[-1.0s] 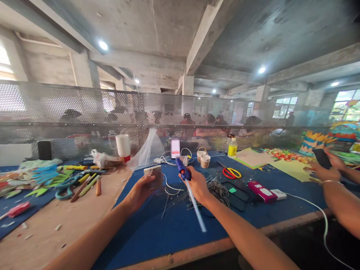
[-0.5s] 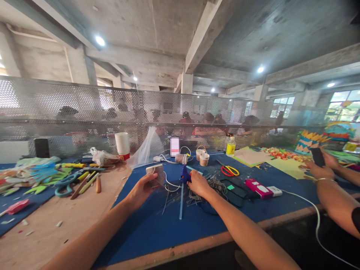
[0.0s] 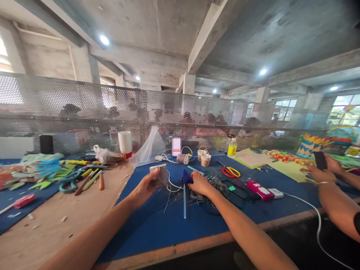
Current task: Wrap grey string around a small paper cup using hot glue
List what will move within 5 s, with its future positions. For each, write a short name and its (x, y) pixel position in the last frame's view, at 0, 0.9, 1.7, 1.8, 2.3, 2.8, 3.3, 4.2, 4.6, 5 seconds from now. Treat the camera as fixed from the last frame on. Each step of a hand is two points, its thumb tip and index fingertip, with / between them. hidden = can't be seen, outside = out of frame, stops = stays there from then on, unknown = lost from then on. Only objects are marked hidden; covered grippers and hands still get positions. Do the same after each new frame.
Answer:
blue hot glue gun: (186, 178) (200, 181) stops
right hand: (189, 184)/(191, 177) (167, 181)/(168, 181) (173, 177)/(171, 176) (173, 176)/(172, 175) (174, 171)/(175, 173) stops

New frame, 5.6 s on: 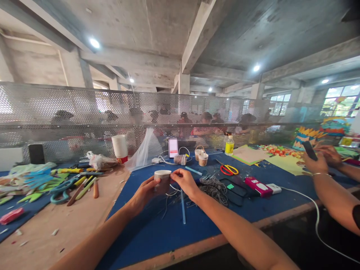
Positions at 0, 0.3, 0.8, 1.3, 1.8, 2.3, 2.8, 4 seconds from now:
blue hot glue gun: (198, 182) (198, 182) (198, 182) (198, 182) (198, 182) (198, 182) (198, 182) (183, 184)
left hand: (160, 179)/(167, 176) (165, 183)/(167, 178) (165, 184)/(167, 180) (165, 184)/(167, 180) (165, 185)/(167, 180) (164, 183)/(167, 177) (162, 181)/(163, 175) (160, 180)/(163, 174)
right hand: (169, 174)/(171, 177) (168, 176)/(170, 179) (168, 177)/(170, 179) (168, 177)/(170, 179) (168, 177)/(170, 180) (171, 178)/(171, 177) (170, 183)/(165, 188) (188, 185)/(187, 178)

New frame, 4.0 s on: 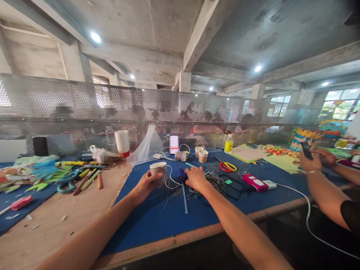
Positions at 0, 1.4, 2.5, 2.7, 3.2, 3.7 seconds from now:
blue hot glue gun: (183, 178) (173, 167) (176, 166) (174, 167) stops
right hand: (188, 179)/(187, 173) (167, 175)/(167, 171) (169, 171)/(167, 172) (168, 172)/(168, 174) (168, 174)/(168, 176) (168, 175)/(169, 176)

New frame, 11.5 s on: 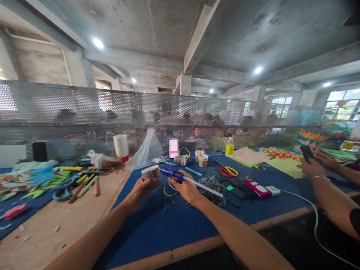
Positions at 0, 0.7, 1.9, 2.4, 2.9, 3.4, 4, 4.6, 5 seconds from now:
small string-wrapped paper cup: (151, 176) (151, 176) (153, 177) (157, 178) (161, 180) (161, 181) stops
blue hot glue gun: (173, 175) (174, 173) (182, 180) (197, 182) stops
left hand: (157, 179)/(160, 172) (157, 177)/(159, 173) (155, 178)/(158, 174) (161, 179)/(165, 175) (164, 182)/(167, 175) (164, 183)/(168, 175) stops
right hand: (169, 178)/(174, 181) (170, 177)/(172, 179) (187, 186)/(187, 179) (165, 185)/(168, 180) (168, 181)/(169, 181) (172, 175)/(173, 177) stops

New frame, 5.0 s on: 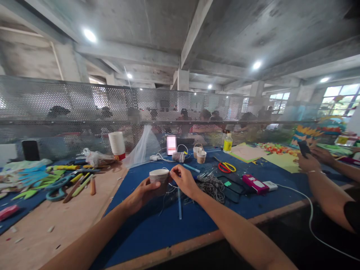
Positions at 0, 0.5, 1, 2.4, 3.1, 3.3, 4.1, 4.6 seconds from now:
right hand: (170, 172)/(171, 175) (171, 172)/(171, 175) (170, 172)/(171, 175) (162, 181)/(167, 174) (162, 183)/(168, 172) (162, 182)/(168, 173) (164, 179)/(168, 174) (167, 178)/(168, 178)

